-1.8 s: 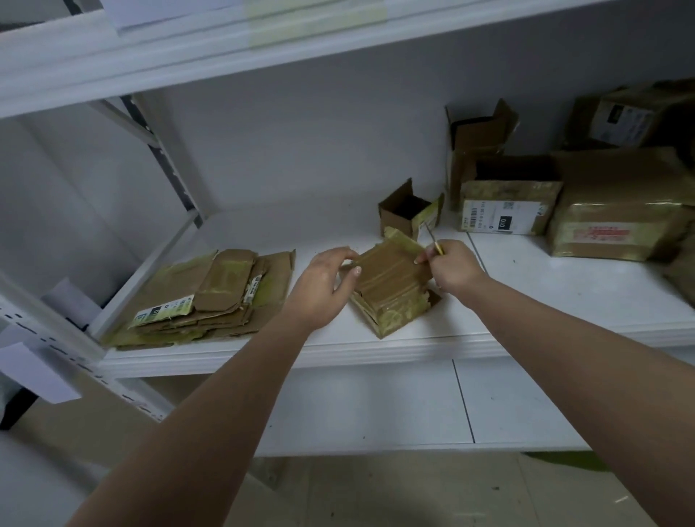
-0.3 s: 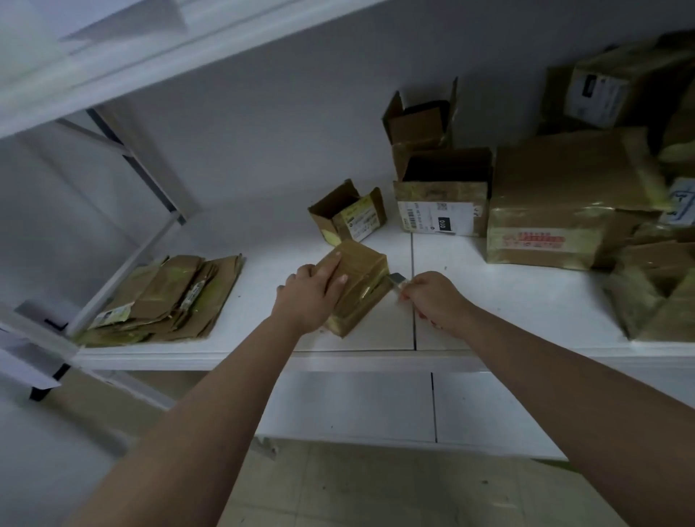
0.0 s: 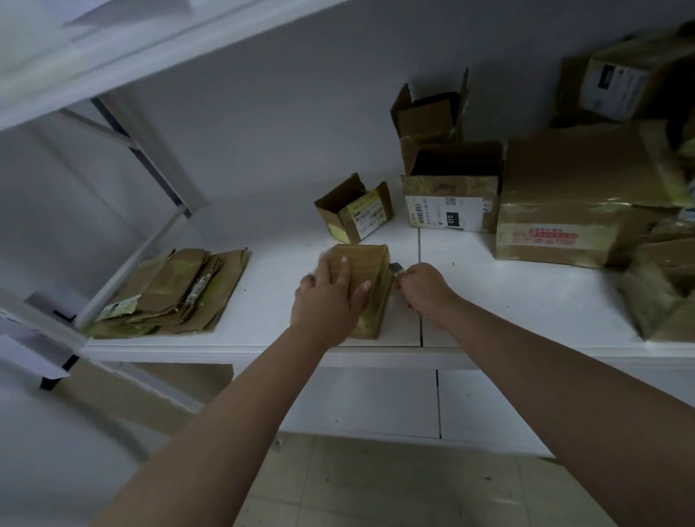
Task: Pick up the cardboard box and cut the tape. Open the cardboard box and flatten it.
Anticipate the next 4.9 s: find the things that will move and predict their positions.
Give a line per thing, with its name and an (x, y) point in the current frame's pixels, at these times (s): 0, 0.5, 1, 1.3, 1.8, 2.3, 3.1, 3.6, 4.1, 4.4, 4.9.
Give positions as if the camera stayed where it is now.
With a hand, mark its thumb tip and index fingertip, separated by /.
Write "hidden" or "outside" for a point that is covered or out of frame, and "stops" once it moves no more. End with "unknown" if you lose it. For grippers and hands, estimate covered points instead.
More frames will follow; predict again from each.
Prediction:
small taped brown cardboard box: (358, 288) (348, 286) (349, 285) (349, 287) (329, 286) (328, 284) (326, 284) (325, 284) (337, 281) (348, 286) (358, 285)
yellow utility knife: (401, 273) (392, 308) (406, 340) (402, 338) (414, 281) (387, 284) (387, 295) (390, 298) (401, 291) (409, 287) (414, 294)
left hand: (369, 280)/(344, 258) (360, 280)/(340, 254) (362, 279)/(342, 255) (361, 281)/(341, 256) (325, 307)/(328, 262) (335, 294)/(328, 258) (334, 294)/(326, 259) (333, 292)/(323, 259) (312, 305)/(333, 261) (341, 308)/(341, 260) (371, 286)/(346, 256)
right hand: (400, 282)/(400, 293) (390, 316)/(392, 334) (399, 339)/(408, 351) (395, 338)/(401, 350) (417, 282)/(417, 296) (390, 282)/(395, 288) (394, 295)/(392, 293) (396, 294)/(397, 291) (404, 286)/(411, 289) (413, 286)/(417, 289) (420, 290)/(421, 292)

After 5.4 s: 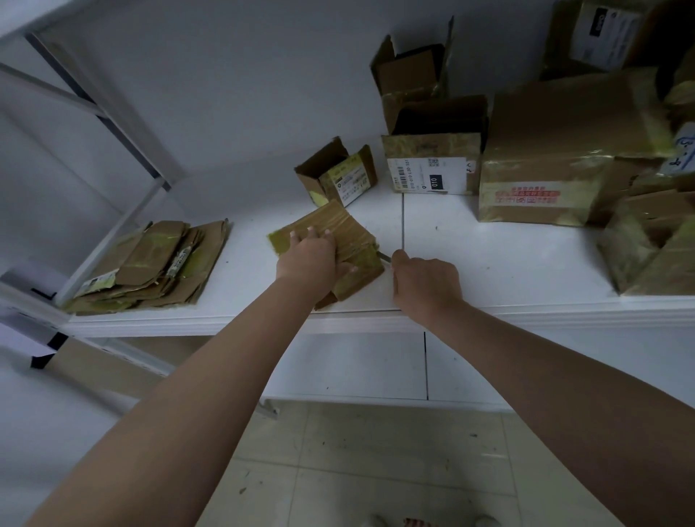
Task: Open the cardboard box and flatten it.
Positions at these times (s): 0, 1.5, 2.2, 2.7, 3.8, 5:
small taped brown cardboard box: (331, 252) (305, 259) (298, 262) (294, 258) (293, 261) (295, 264)
yellow utility knife: (390, 260) (399, 271) (338, 288) (327, 279) (333, 272) (330, 314)
left hand: (352, 266)/(326, 226) (307, 288)/(300, 256) (292, 305)/(292, 255) (294, 298)/(292, 251) (304, 304)/(286, 256) (283, 294)/(278, 257)
right hand: (401, 270)/(399, 261) (387, 271)/(411, 268) (343, 303)/(336, 265) (333, 290)/(329, 255) (325, 278)/(323, 260) (322, 316)/(302, 297)

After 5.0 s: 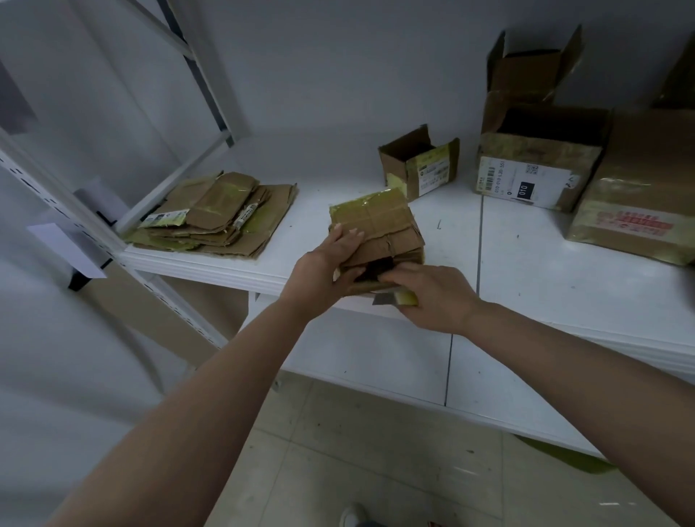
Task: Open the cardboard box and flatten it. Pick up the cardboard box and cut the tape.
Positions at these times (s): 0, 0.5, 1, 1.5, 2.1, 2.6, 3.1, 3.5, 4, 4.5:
small taped brown cardboard box: (377, 241) (377, 247) (376, 244) (361, 248) (367, 251) (396, 220) (411, 229) (409, 241) (390, 243) (384, 251)
yellow utility knife: (402, 298) (423, 285) (411, 262) (420, 283) (461, 233) (476, 230) (463, 223) (464, 236) (457, 261) (446, 221)
left hand: (358, 268)/(360, 230) (366, 286)/(358, 232) (371, 274)/(359, 232) (303, 267)/(322, 218) (390, 194)/(375, 189) (356, 256)/(387, 211) (383, 205)/(377, 228) (403, 247)/(387, 229) (344, 278)/(370, 236) (340, 250)/(347, 236)
right hand: (394, 298)/(375, 275) (413, 282)/(411, 264) (401, 270)/(420, 227) (407, 289)/(397, 267) (450, 224)/(441, 244) (463, 223)/(449, 244) (431, 227)/(466, 202) (455, 242)/(453, 209) (445, 266)/(427, 231) (443, 225)/(434, 220)

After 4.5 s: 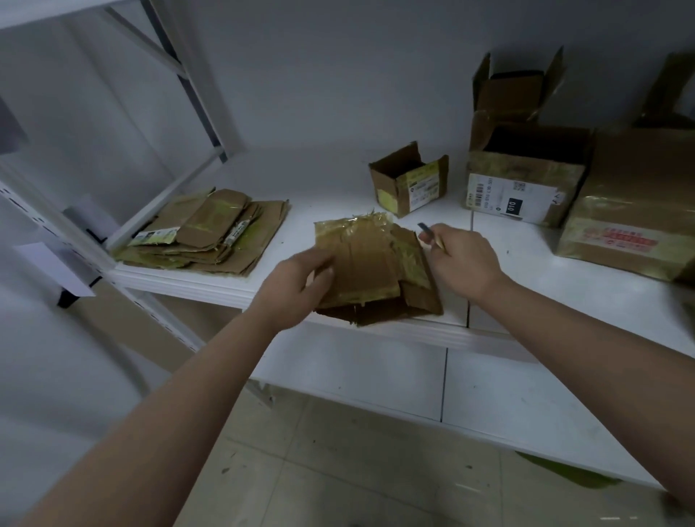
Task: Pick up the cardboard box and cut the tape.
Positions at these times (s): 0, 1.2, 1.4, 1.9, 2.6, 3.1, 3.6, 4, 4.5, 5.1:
small taped brown cardboard box: (375, 269) (368, 287) (368, 290) (375, 282) (336, 259) (200, 197) (212, 225) (218, 235) (223, 240) (221, 231)
yellow utility knife: (435, 239) (376, 278) (375, 278) (389, 246) (370, 235) (219, 188) (215, 204) (222, 237) (225, 236) (231, 203)
left hand: (330, 269)/(337, 255) (373, 279)/(354, 243) (371, 279)/(354, 245) (369, 276)/(346, 233) (321, 264)/(278, 236) (161, 199)/(126, 161) (180, 219)/(162, 192) (195, 210)/(194, 186) (199, 221)/(197, 199) (203, 227)/(203, 209)
right hand: (433, 242)/(424, 238) (366, 277)/(370, 234) (367, 278)/(366, 240) (382, 247)/(383, 221) (369, 238)/(377, 227) (209, 188)/(210, 176) (210, 206)/(222, 189) (218, 237)/(221, 206) (219, 235)/(219, 210) (220, 197)/(230, 209)

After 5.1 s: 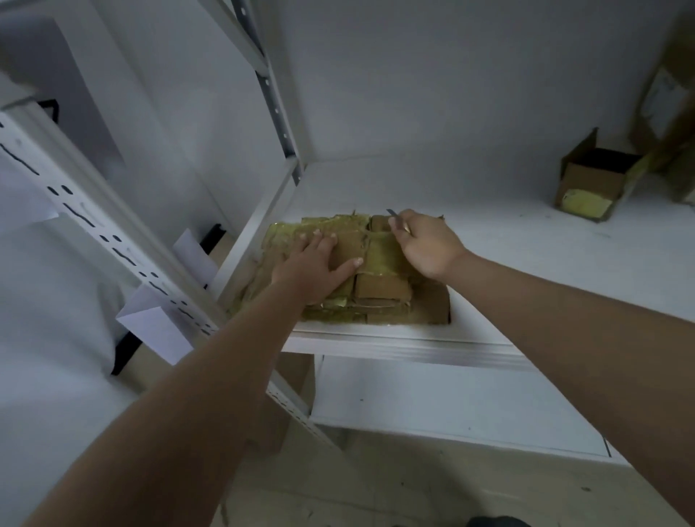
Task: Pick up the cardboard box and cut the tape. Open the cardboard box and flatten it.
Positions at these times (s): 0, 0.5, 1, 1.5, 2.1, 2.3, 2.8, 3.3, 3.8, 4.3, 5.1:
small taped brown cardboard box: (347, 261) (351, 242) (340, 240) stops
taped cardboard box with white 010 shipping label: outside outside outside outside outside outside (652, 268) (625, 264) (641, 262) (659, 258) (661, 263)
yellow utility knife: (403, 224) (501, 211) outside outside outside outside outside outside (689, 260) (659, 242) outside
left hand: (358, 260)/(334, 235) (412, 215)/(389, 194) (659, 205)/(647, 158) outside outside outside (677, 230)/(635, 189) (674, 259)/(656, 224) (679, 253)/(655, 220) outside/(672, 214) outside/(673, 216)
right hand: (393, 218)/(394, 232) (492, 204)/(501, 222) outside outside outside outside outside outside outside/(686, 267) (676, 240)/(658, 245) outside

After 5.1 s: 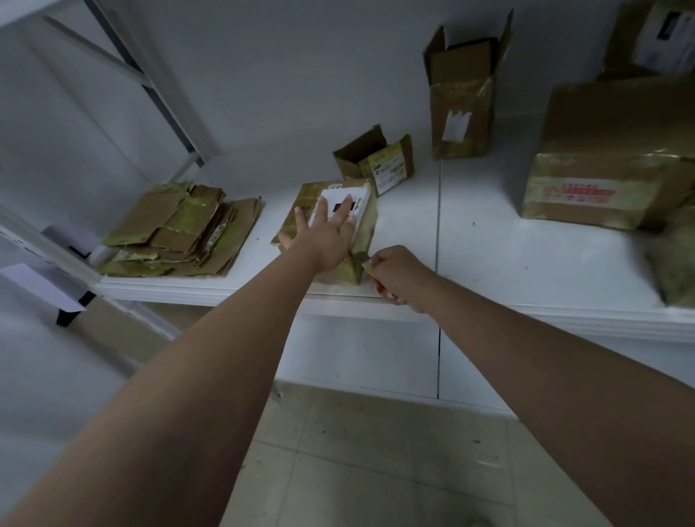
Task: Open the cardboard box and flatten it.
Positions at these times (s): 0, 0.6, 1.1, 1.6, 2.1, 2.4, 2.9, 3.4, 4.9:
taped cardboard box with white 010 shipping label: (332, 229) (331, 230) (331, 231) (333, 233) (335, 232) (334, 232) (334, 230) (328, 246) (319, 252)
yellow utility knife: (371, 271) (371, 283) (369, 288) (413, 235) (399, 238) (393, 253) (414, 239) (366, 257) (361, 226)
left hand: (353, 215)/(349, 195) (351, 216)/(345, 198) (357, 219)/(346, 197) (314, 257)/(343, 219) (336, 241)/(340, 210) (340, 262)/(340, 209) (338, 268)/(339, 210) (333, 277)/(325, 237) (288, 237)/(274, 225)
right hand: (368, 264)/(363, 275) (368, 288)/(373, 292) (368, 291)/(372, 283) (415, 237)/(421, 238) (406, 246)/(403, 238) (413, 259)/(397, 241) (410, 234)/(417, 225) (367, 278)/(375, 238) (341, 223)/(352, 200)

